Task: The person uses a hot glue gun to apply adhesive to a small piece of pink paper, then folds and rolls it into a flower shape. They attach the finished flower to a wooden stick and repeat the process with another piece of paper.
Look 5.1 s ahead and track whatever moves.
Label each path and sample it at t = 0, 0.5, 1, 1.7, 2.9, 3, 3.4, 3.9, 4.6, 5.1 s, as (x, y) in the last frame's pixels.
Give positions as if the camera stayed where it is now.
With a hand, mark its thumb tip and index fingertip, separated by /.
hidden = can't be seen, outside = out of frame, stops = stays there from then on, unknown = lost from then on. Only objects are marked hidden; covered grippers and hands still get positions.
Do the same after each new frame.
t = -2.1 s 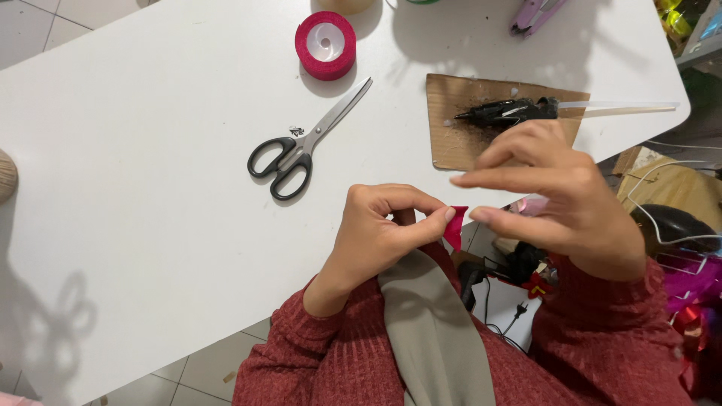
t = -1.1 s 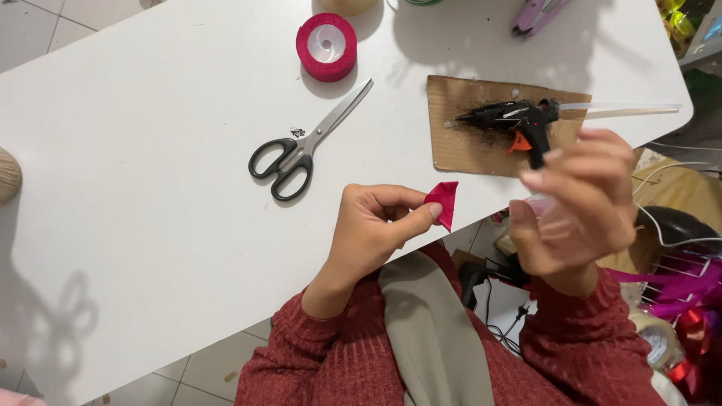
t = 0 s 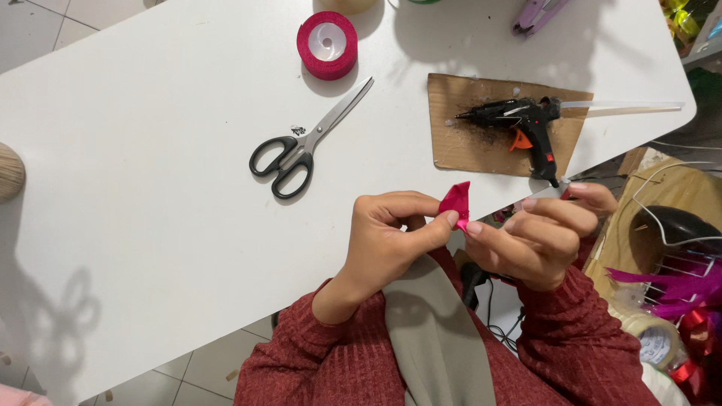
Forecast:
small pink ribbon petal: (457, 203) (463, 203) (458, 196) (452, 176) (441, 180) (444, 176) (443, 190) (439, 189) (425, 194) (379, 171)
left hand: (454, 214)/(450, 229) (460, 220)/(465, 216) (449, 207)/(453, 208) (439, 189)/(438, 190) (436, 191)/(432, 196) (437, 189)/(435, 190) (415, 196)/(424, 188) (354, 179)/(337, 140) (418, 199)/(424, 197) (373, 176)/(378, 182)
right hand: (471, 233)/(469, 227) (468, 213)/(485, 206) (456, 205)/(466, 188) (452, 184)/(450, 180) (456, 185)/(460, 176) (457, 178)/(459, 171) (451, 197)/(462, 198) (451, 199)/(454, 197) (417, 197)/(433, 189) (534, 121)/(551, 116)

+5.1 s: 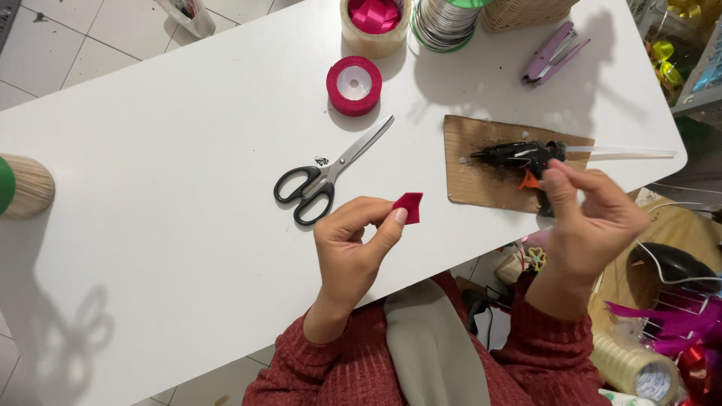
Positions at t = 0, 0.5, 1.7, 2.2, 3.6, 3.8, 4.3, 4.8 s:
small pink ribbon petal: (408, 208) (390, 197) (444, 195) (461, 210) (463, 215) (463, 214) (469, 217) (477, 222)
black hot glue gun: (529, 156) (529, 156) (597, 212) (582, 250) (583, 244) (586, 240) (584, 238) (596, 234)
left hand: (402, 212)/(406, 217) (382, 203)/(386, 210) (437, 205)/(437, 226) (454, 220)/(452, 240) (458, 225)/(457, 243) (456, 224)/(458, 240) (461, 226)/(466, 237) (469, 229)/(470, 245)
right hand: (546, 166)/(563, 163) (601, 289)/(602, 286) (576, 243)/(582, 218) (552, 274)/(550, 259) (559, 266)/(564, 257) (560, 265)/(564, 250) (560, 263)/(567, 225) (569, 260)/(568, 248)

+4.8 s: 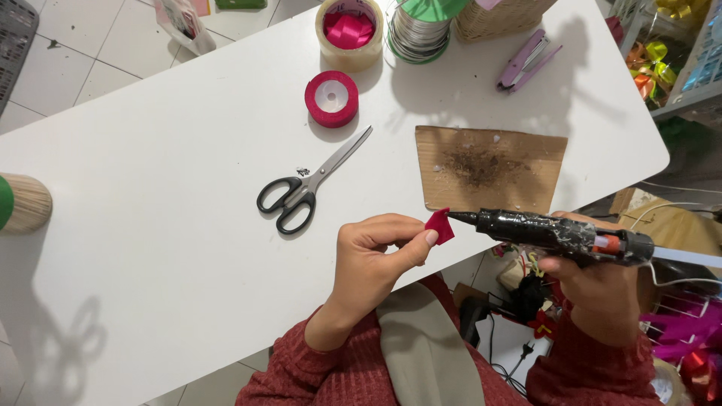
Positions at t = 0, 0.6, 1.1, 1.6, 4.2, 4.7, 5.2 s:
small pink ribbon petal: (440, 226) (434, 219) (436, 224) (435, 229) (256, 271) (278, 287) (300, 290)
black hot glue gun: (558, 235) (555, 251) (551, 250) (567, 211) hidden (430, 196) (430, 196)
left hand: (432, 233)/(434, 249) (426, 227)/(429, 243) (430, 232)/(432, 246) (427, 235)/(429, 250) (250, 285)/(261, 290) (270, 299)/(281, 304) (292, 299)/(302, 303)
right hand: (539, 261)/(541, 250) (546, 281)/(538, 271) (542, 280)/(541, 268) (573, 240)/(553, 221) (384, 104)/(388, 126) (334, 284)/(321, 291) (324, 302)/(326, 294)

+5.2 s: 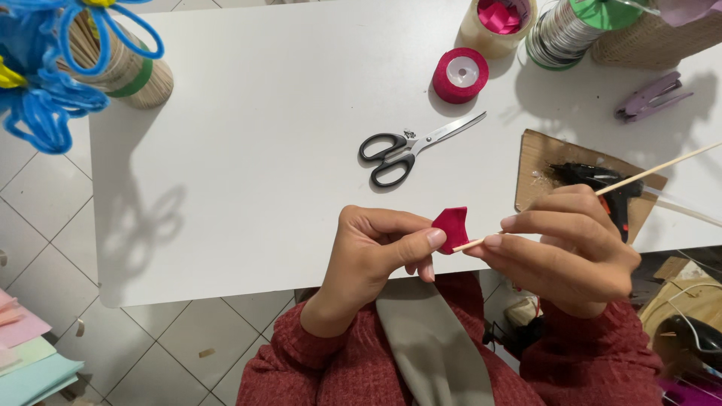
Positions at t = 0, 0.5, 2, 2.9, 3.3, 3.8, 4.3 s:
small pink ribbon petal: (451, 229) (467, 225) (463, 228) (457, 213) (455, 201) stops
thin wooden stick: (593, 194) (609, 199) (614, 204) (614, 192) (606, 182) (602, 191) (590, 186)
left hand: (442, 235)/(446, 242) (458, 259)/(466, 230) (468, 244)/(462, 227) (456, 226)/(452, 212) (451, 213)/(454, 203) stops
right hand: (471, 248)/(486, 238) (481, 239)/(509, 237) (476, 226)/(500, 231) (472, 212)/(477, 205) (466, 211)/(473, 193) (464, 208)/(471, 196) (463, 210)/(463, 188)

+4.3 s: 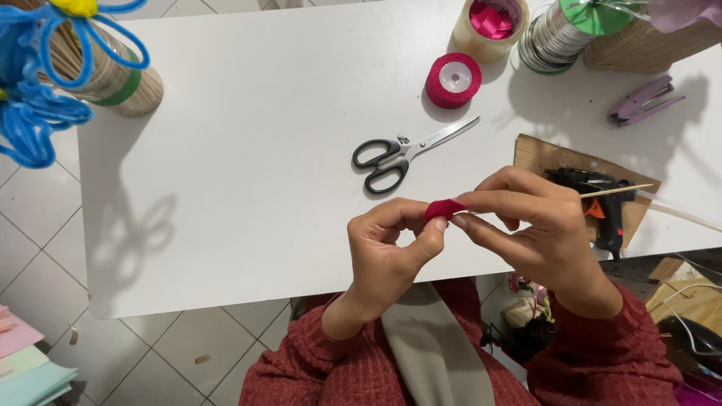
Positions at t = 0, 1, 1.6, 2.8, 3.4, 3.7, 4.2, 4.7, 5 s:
small pink ribbon petal: (443, 210) (456, 221) (454, 229) (454, 221) (442, 204) (439, 199) (461, 240) (465, 269) (459, 277)
thin wooden stick: (581, 196) (464, 228) (465, 236) (464, 229) (453, 215) hidden hidden hidden hidden
left hand: (442, 221)/(447, 214) (454, 235)/(448, 217) (465, 249)/(454, 216) (458, 241)/(453, 218) (447, 218)/(446, 208) (452, 220)/(450, 205) (466, 246)/(458, 230) (461, 261)/(472, 252) (455, 261)/(469, 266)
right hand: (455, 220)/(454, 198) (467, 228)/(455, 222) (461, 234)/(452, 237) (471, 227)/(461, 225) (460, 211)/(451, 206) (464, 208)/(450, 199) (467, 237)/(462, 239) (480, 262)/(477, 263) (470, 268)/(471, 271)

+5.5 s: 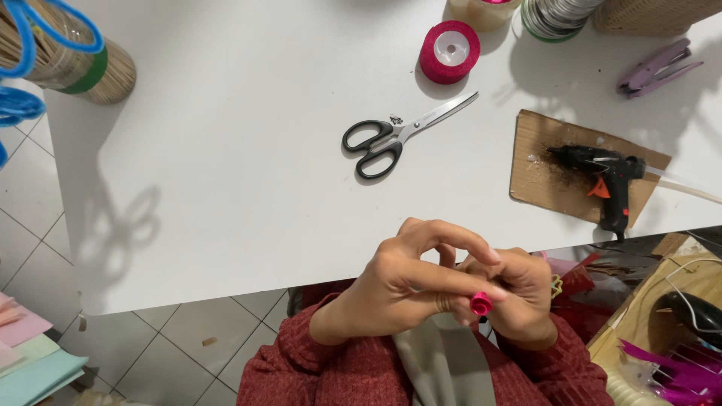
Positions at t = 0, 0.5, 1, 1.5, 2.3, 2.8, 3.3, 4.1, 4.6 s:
small pink ribbon petal: (481, 303) (471, 312) (480, 301) (449, 287) (457, 308) (458, 302) (451, 265) (455, 226) (451, 240)
thin wooden stick: hidden hidden hidden hidden hidden hidden (432, 274) (450, 249) hidden
left hand: (480, 303)/(494, 287) (470, 292)/(473, 302) (466, 298)/(490, 282) (437, 276)/(449, 274) (444, 299)/(458, 294) (449, 293)/(462, 300) (444, 245)/(448, 266) (447, 222)/(448, 208) (454, 233)/(453, 211)
right hand: (468, 276)/(469, 305) (465, 289)/(462, 287) (457, 300)/(451, 288) (539, 282)/(512, 295) (513, 277)/(542, 275) (504, 250)/(513, 240) (529, 202)/(517, 203) (450, 225)/(453, 223) (455, 241)/(455, 231)

